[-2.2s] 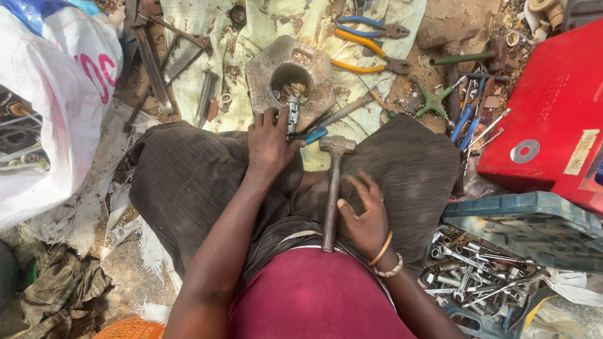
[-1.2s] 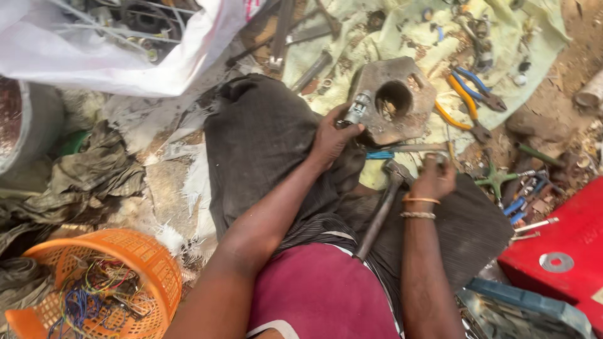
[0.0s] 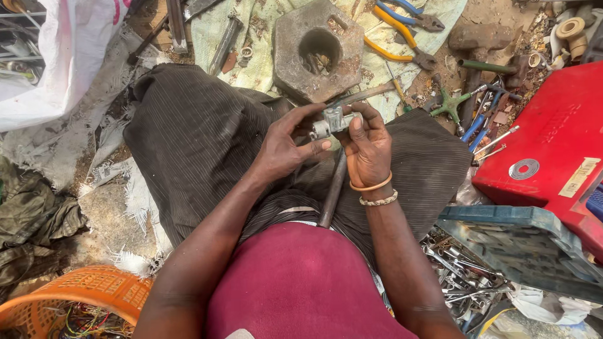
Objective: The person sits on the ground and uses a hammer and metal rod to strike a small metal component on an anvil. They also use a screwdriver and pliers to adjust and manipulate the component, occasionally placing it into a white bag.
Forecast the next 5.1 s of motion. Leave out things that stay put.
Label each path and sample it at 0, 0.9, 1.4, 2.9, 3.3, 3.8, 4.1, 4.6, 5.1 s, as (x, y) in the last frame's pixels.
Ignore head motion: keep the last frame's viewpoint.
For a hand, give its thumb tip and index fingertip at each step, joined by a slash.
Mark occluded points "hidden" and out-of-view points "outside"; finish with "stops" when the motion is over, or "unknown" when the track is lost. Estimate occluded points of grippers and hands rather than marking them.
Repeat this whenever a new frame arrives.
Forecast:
small silver cylindrical metal component: (335, 121) (343, 120) (337, 125) (312, 96) (321, 88) (324, 17) (325, 23) (338, 23) (338, 22)
metal-handled hammer: (335, 184) (335, 184) (335, 184) (335, 184) (335, 184) (335, 184) (335, 184) (329, 145) outside
left hand: (330, 148)/(323, 102) (340, 139)/(338, 104) (337, 133)/(333, 111) (307, 99)/(306, 88) (322, 94)/(319, 81) (319, 30)/(318, 8) (320, 40)/(323, 16) (332, 39)/(335, 18) (330, 37)/(334, 12)
right hand: (357, 122)/(355, 105) (345, 138)/(345, 108) (329, 142)/(334, 117) (318, 126)/(323, 108) (316, 114)/(326, 93) (326, 43)/(343, 21) (323, 83)/(351, 69) (333, 154)/(337, 151) (396, 96)/(451, 74)

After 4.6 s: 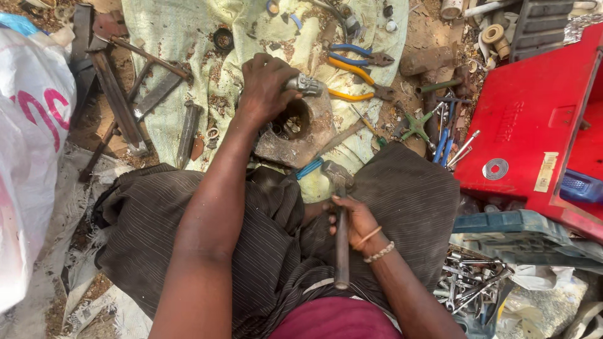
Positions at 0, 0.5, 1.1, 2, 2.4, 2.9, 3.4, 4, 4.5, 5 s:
small silver cylindrical metal component: (305, 86) (311, 87) (305, 82) (302, 87) (314, 99) stops
metal-handled hammer: (341, 217) (437, 144) (455, 93) (356, 210) (329, 226) (317, 224) (314, 226) (326, 234) (334, 235) (335, 235)
thick steel chisel rod: (187, 134) (187, 134) (187, 134) (187, 134) (187, 134) (166, 131) (163, 117) (274, 53) (287, 58) (294, 60)
left hand: (302, 99)/(299, 79) (301, 99)/(299, 76) (300, 97)/(299, 75) (299, 102)/(297, 77) (269, 88)/(250, 57) (173, 154)/(147, 156) (155, 122)/(156, 122) (304, 68)/(299, 63) (309, 78)/(301, 63) (315, 79)/(304, 68)
right hand: (334, 206)/(332, 197) (406, 176)/(449, 145) (377, 115)/(420, 85) (344, 200)/(343, 196) (323, 215)/(321, 213) (311, 214)/(312, 213) (311, 215)/(312, 214) (319, 217)/(318, 216) (325, 220)/(320, 215) (326, 220)/(322, 216)

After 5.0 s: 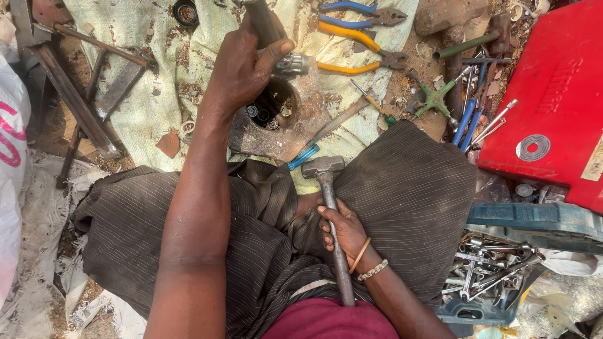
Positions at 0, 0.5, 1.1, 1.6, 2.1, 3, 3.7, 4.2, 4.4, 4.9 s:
small silver cylindrical metal component: (291, 64) (291, 64) (291, 64) (291, 64) (291, 64) (259, 98) (287, 59) (278, 52) (290, 64) (307, 70)
metal-handled hammer: (333, 221) (369, 179) hidden outside (339, 204) (320, 211) stops
thick steel chisel rod: (264, 24) (278, 36) (298, 37) (272, 34) (123, 9) (99, 34) (181, 20) (203, 31) (245, 18) (286, 27)
left hand: (292, 46)/(280, 32) (294, 57)/(277, 23) (284, 57)/(288, 37) (275, 52)/(271, 32) outside (135, 20)/(156, 29) (220, 31)/(221, 29) (252, 23)/(246, 52) (284, 11)/(298, 28) (323, 32)/(329, 35)
right hand: (320, 208)/(317, 202) (361, 193)/(371, 163) (429, 100)/(530, 19) (494, 99)/(538, 45) (332, 179)/(334, 183) (296, 98)/(304, 85) (302, 79)/(313, 37) (293, 75)/(301, 43) (295, 78)/(302, 51) (305, 76)/(304, 59)

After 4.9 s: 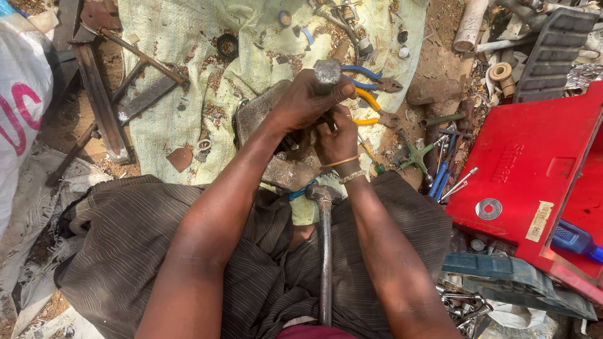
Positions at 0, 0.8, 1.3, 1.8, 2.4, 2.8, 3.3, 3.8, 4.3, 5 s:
metal-handled hammer: (325, 245) (325, 245) (325, 245) (329, 242) (391, 195) outside outside (469, 224) (521, 213) (588, 209)
thick steel chisel rod: (324, 83) (337, 103) (338, 103) (346, 99) (345, 113) (352, 103) (352, 94) (310, 71) (343, 90) (337, 99)
left hand: (352, 92)/(349, 93) (344, 108)/(333, 101) (342, 103)/(335, 106) (340, 101)/(338, 96) (354, 103)/(351, 97) (355, 103)/(353, 94) (353, 101)/(348, 96) (336, 72)/(341, 84) (346, 95)/(335, 105) (343, 108)/(337, 107)
right hand: (317, 121)/(319, 107) (316, 127)/(318, 118) (312, 127)/(337, 105) (317, 224)/(329, 213) (396, 155)/(385, 170) outside/(571, 207) (532, 179)/(477, 193) (481, 218)/(436, 228) (531, 231)/(480, 223) (529, 219)/(483, 203)

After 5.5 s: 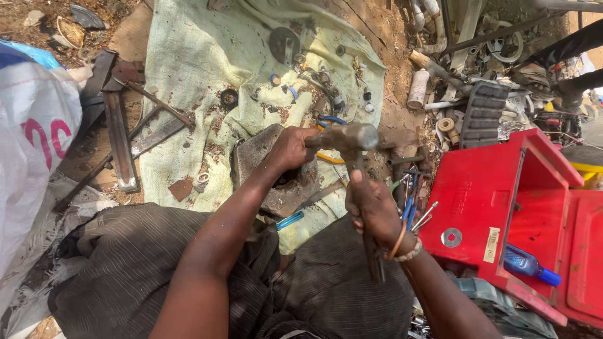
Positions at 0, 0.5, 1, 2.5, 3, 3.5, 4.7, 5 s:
small silver cylindrical metal component: (306, 149) (306, 149) (276, 149) (225, 167) (260, 179) (277, 180) (245, 166) (243, 166)
metal-handled hammer: (360, 188) (321, 272) (297, 274) (309, 287) stops
thick steel chisel rod: (314, 141) (189, 81) (170, 141) stops
yellow-handled pliers: (330, 157) (330, 157) (330, 157) (330, 157) (330, 157) (330, 157) (336, 159) (341, 170)
left hand: (315, 148)/(313, 145) (209, 86)/(208, 99) (267, 147)/(262, 131) (211, 153)/(226, 150) (245, 160)/(263, 151) (256, 167)/(273, 156) (216, 141)/(239, 147) (214, 140)/(240, 149)
right hand: (376, 182)/(366, 204) (314, 247)/(312, 259) (306, 293)/(306, 269) (292, 249)/(313, 200) (305, 223)/(304, 209) (274, 203)/(289, 179) (321, 168)/(322, 172) (352, 183)/(349, 174)

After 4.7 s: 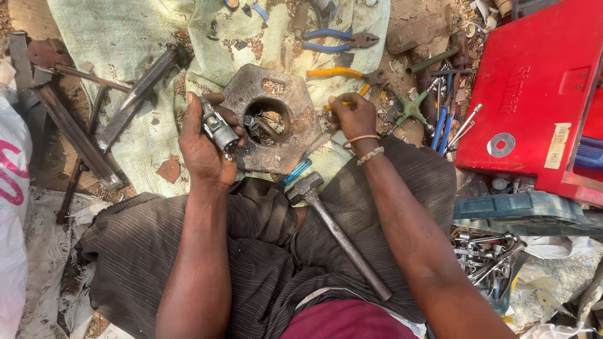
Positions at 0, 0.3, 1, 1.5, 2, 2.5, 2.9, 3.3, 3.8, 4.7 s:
small silver cylindrical metal component: (219, 128) (216, 127) (233, 129) (222, 134) (217, 139) (222, 146) (226, 135) (229, 130) (233, 131) (233, 137)
yellow-handled pliers: (351, 83) (357, 97) (337, 194) (271, 242) (265, 236) (272, 232) (288, 203) (281, 219) (289, 198) (308, 207)
left hand: (186, 98)/(218, 99) (183, 98)/(220, 102) (195, 98)/(218, 100) (196, 103)/(217, 109) (192, 113)/(211, 115) (196, 115)/(224, 121) (202, 112)/(222, 100) (200, 106)/(226, 95) (206, 109)/(227, 96) (212, 115)/(222, 107)
right hand: (333, 99)/(336, 103) (373, 111)/(368, 101) (321, 222)/(313, 175) (281, 262)/(260, 227) (274, 250)/(251, 221) (279, 255)/(257, 236) (280, 226)/(291, 190) (285, 240)/(270, 218) (289, 220)/(285, 188) (307, 238)/(311, 193)

